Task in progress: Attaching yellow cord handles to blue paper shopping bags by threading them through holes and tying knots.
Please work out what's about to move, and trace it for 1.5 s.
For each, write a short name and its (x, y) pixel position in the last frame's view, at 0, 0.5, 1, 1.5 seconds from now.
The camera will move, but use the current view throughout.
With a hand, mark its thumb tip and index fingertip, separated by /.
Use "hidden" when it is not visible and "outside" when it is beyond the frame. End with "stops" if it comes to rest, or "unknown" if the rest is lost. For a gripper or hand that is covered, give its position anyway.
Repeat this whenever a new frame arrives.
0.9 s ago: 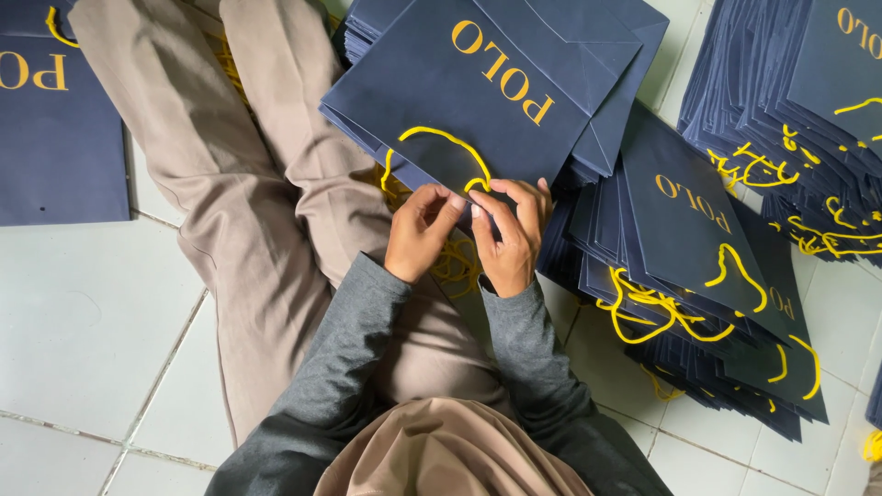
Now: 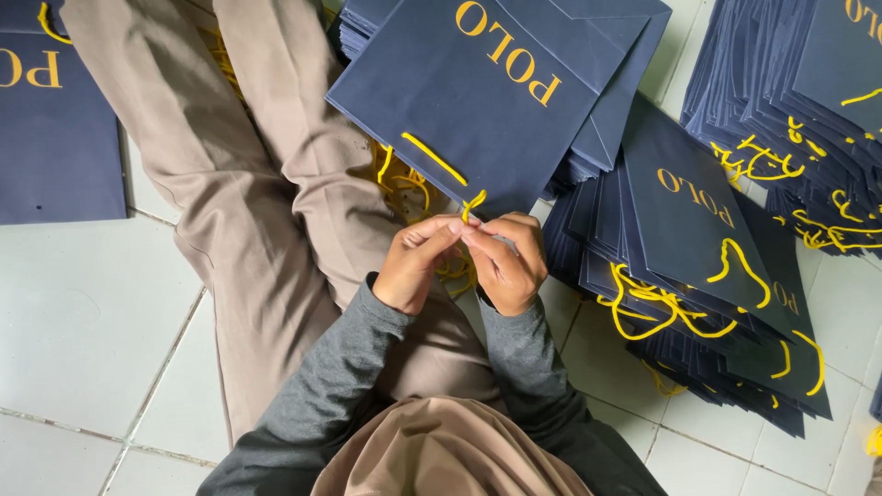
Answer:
left hand: (461, 223)/(473, 233) (446, 226)/(446, 222) (437, 219)/(441, 216) (440, 220)/(441, 210)
right hand: (463, 220)/(461, 221) (454, 225)/(449, 230) (451, 209)/(454, 204) (452, 212)/(453, 206)

